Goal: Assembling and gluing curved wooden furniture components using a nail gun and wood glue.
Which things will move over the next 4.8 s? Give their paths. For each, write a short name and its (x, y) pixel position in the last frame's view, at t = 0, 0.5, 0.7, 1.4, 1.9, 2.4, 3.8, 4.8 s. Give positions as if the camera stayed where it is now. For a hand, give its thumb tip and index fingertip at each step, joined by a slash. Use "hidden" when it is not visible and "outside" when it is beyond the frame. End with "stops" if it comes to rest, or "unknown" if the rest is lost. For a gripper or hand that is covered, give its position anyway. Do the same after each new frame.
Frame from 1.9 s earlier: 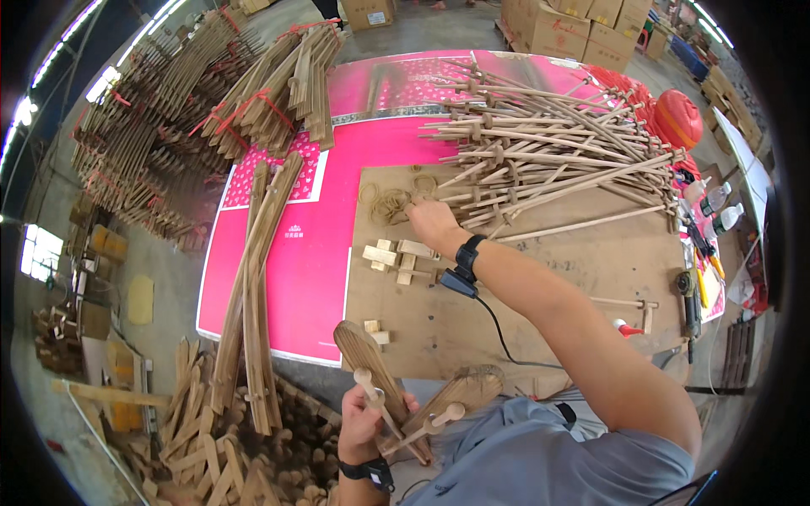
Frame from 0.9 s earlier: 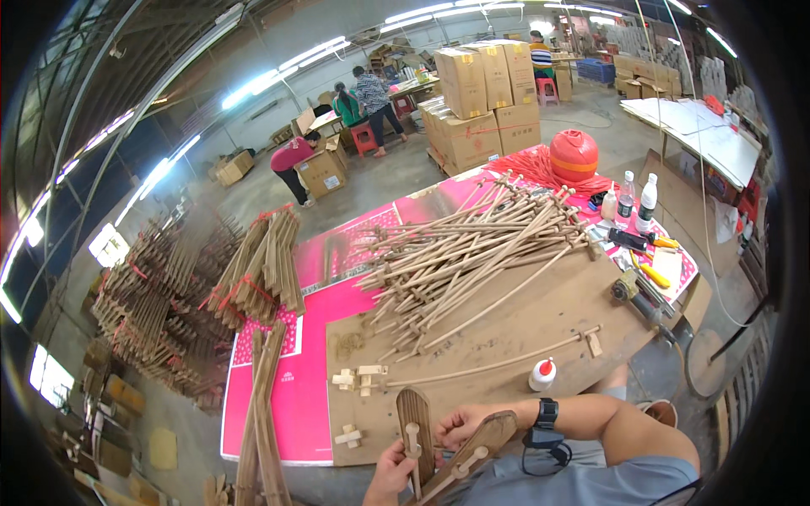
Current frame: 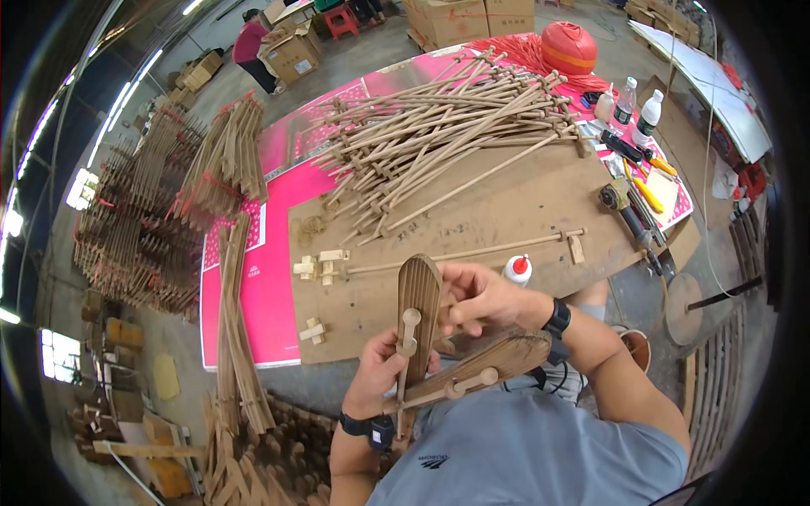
crossed wooden skis with poles attached: (418, 379) (422, 375) (415, 375) (448, 351) (427, 338) (425, 322) (431, 286) (437, 267)
thin rubber band: hidden (434, 331) (437, 324) (451, 302) (416, 278) hidden (430, 178) hidden
left hand: (404, 353)/(420, 331) (419, 346)/(435, 326) (401, 350)/(418, 328) (450, 341)/(449, 323) (416, 323)/(418, 307) (418, 295)/(421, 278) (431, 361)/(395, 314) (384, 389)/(342, 358)
right hand: (445, 313)/(417, 286) (445, 357)/(406, 323) (471, 320)/(473, 317) (457, 249)/(468, 239) (504, 272)/(503, 262) (437, 384)/(424, 368) (421, 328)/(415, 323) (427, 297)/(421, 294)

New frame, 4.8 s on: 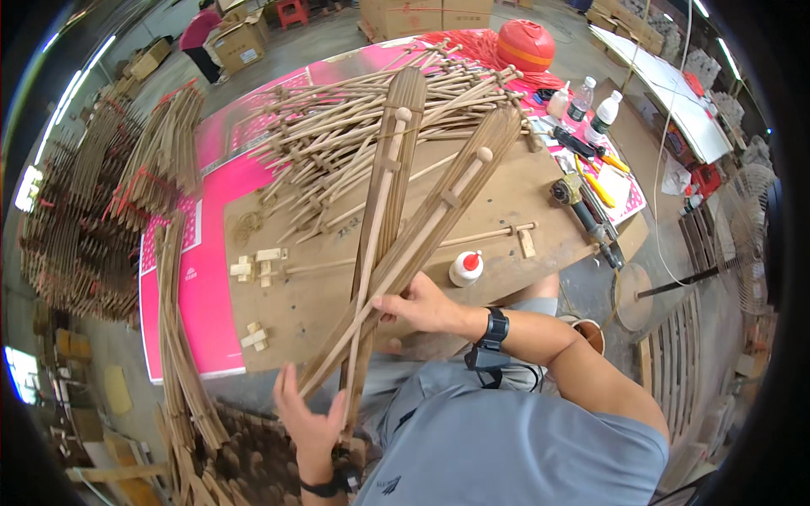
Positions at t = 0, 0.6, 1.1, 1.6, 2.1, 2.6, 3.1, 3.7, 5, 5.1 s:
crossed wooden skis with poles attached: (383, 266) (352, 283) (344, 285) (346, 285) (346, 288) (346, 287) (347, 287) (359, 289) (406, 302) (409, 298)
thin rubber band: hidden (321, 180) (307, 190) (311, 194) (308, 194) (306, 195) (307, 194) (335, 200) hidden hidden
left hand: (337, 396)/(290, 367) (366, 349)/(347, 334) (363, 354)/(331, 342) (370, 360)/(331, 347) (366, 360)/(335, 349) (361, 359)/(339, 349) (362, 358)/(341, 347) (380, 365)/(341, 355) (403, 356)/(376, 316) (410, 354)/(382, 311)
right hand: (375, 298)/(368, 295) (404, 266)/(411, 265) (380, 235)/(398, 223) (394, 236)/(404, 229) (392, 242)/(392, 243) (395, 241)/(389, 248) (398, 237)/(389, 240) (394, 236)/(398, 246) (394, 390)/(374, 367) (394, 389)/(369, 366)

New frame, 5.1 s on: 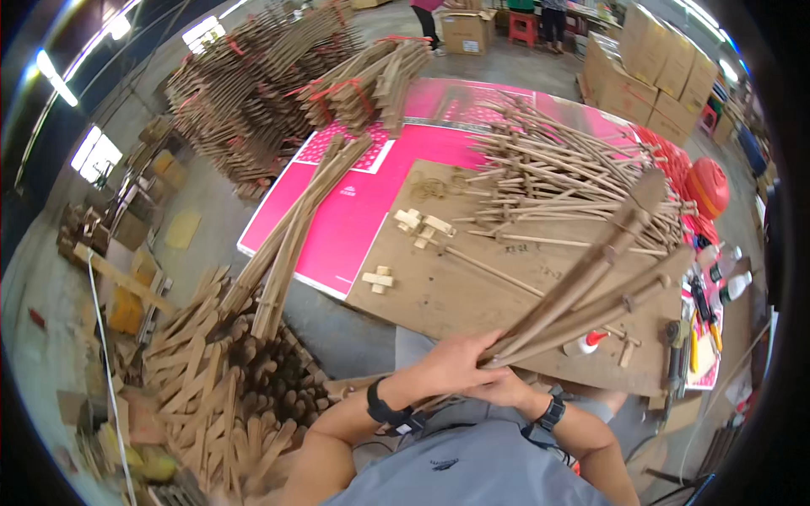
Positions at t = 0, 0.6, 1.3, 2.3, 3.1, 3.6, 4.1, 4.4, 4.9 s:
crossed wooden skis with poles attached: (532, 331) (548, 290) (328, 202) (298, 206) (292, 216) stops
left hand: (505, 375)/(505, 328) (404, 385)/(382, 342) (295, 342)/(274, 335) (266, 313)/(250, 311) (268, 311)/(249, 309) (284, 423)/(263, 419) (248, 410)/(229, 409) (255, 407)/(231, 400) (233, 413)/(227, 408)
right hand: (459, 397)/(454, 365) (550, 297)/(555, 279) (474, 344)/(476, 322) unknown

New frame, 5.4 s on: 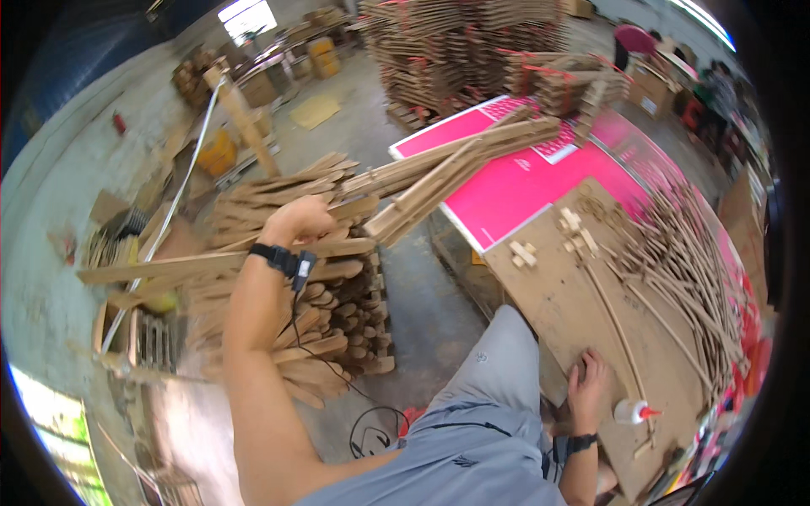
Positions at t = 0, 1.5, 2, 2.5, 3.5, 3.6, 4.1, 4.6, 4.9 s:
plain crossed wooden skis: (259, 253) hidden (693, 318) (638, 311) (639, 360) (641, 360) (652, 369) stops
thin wooden pole with knob: (621, 339) hidden (635, 372) (647, 355) (666, 325) (666, 325) (666, 325) (676, 328) (650, 329)
white glue bottle with red nozzle: (632, 412) (632, 412) (632, 412) (632, 412) (621, 423) stops
left hand: (320, 235)/(312, 234) (635, 358)/(698, 318) (594, 273)/(629, 239) (550, 288)/(576, 256) (594, 382)/(618, 360) (598, 382)/(621, 361) (616, 297)/(622, 287) (620, 294)/(624, 286) (619, 312)/(615, 305)
right hand: (579, 371)/(588, 357) (666, 414)/(699, 368) (639, 422)/(637, 419) (617, 430)/(630, 408) (590, 426)/(617, 419) stops

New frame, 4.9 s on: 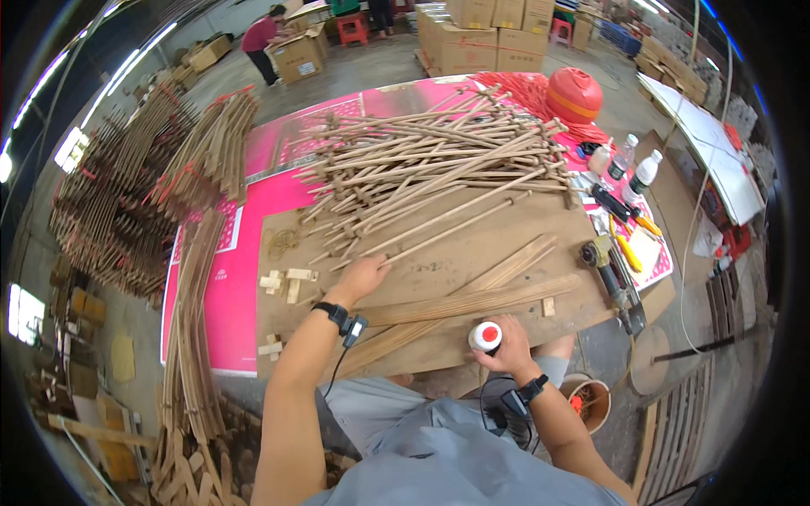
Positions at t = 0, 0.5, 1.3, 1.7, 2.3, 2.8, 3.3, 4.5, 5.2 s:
plain crossed wooden skis: (445, 306) (445, 306) (420, 312) (428, 307) (438, 295) (437, 296) (453, 290) (431, 295) (424, 294)
thin wooden pole with knob: (424, 244) (442, 250) (427, 328) (433, 329) (455, 318) (453, 319) (456, 296) (422, 302) (415, 306)
left hand: (389, 267)/(382, 266) (388, 286)/(371, 279) (415, 344)/(390, 335) (415, 340)/(392, 334) (411, 323)/(392, 313) (407, 325)/(387, 315) (385, 324)/(371, 319) (400, 317)/(398, 308) (401, 317)/(398, 308)

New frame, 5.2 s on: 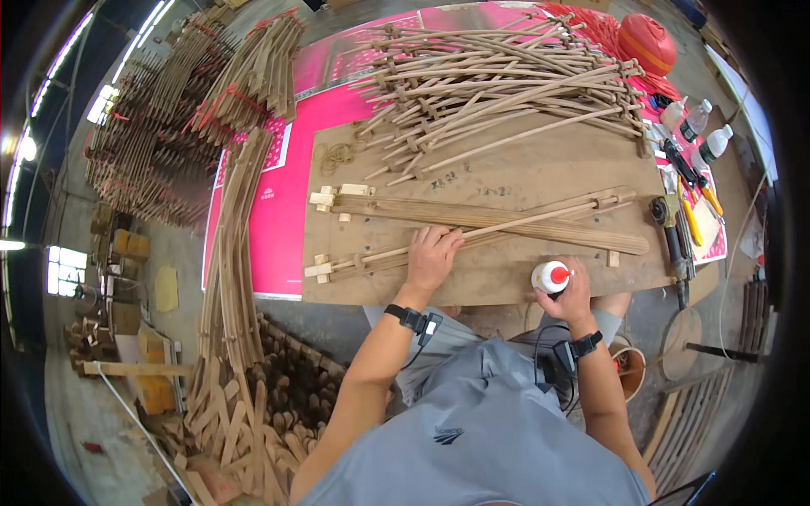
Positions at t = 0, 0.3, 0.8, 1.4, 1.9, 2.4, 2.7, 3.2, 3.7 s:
plain crossed wooden skis: (487, 221) (487, 221) (491, 222) (480, 224) (508, 225) stops
thin wooden pole with knob: (478, 233) (479, 233) (481, 230) (472, 233) (490, 226) stops
white glue bottle with red nozzle: (552, 277) (552, 277) (547, 277) (547, 277) (547, 277) (547, 277) (547, 277) (650, 244) (640, 239)
left hand: (461, 244)/(459, 233) (462, 243)/(460, 234) (454, 245)/(450, 236) (463, 242)/(459, 235) (443, 244)/(441, 237) stops
right hand: (540, 289)/(554, 262) (542, 288)/(556, 262) (585, 262)/(602, 235) (582, 248)/(586, 228) (573, 251)/(579, 233) (564, 284)/(536, 298) (556, 268)/(515, 287) (632, 245)/(636, 234) (618, 239)/(641, 232)

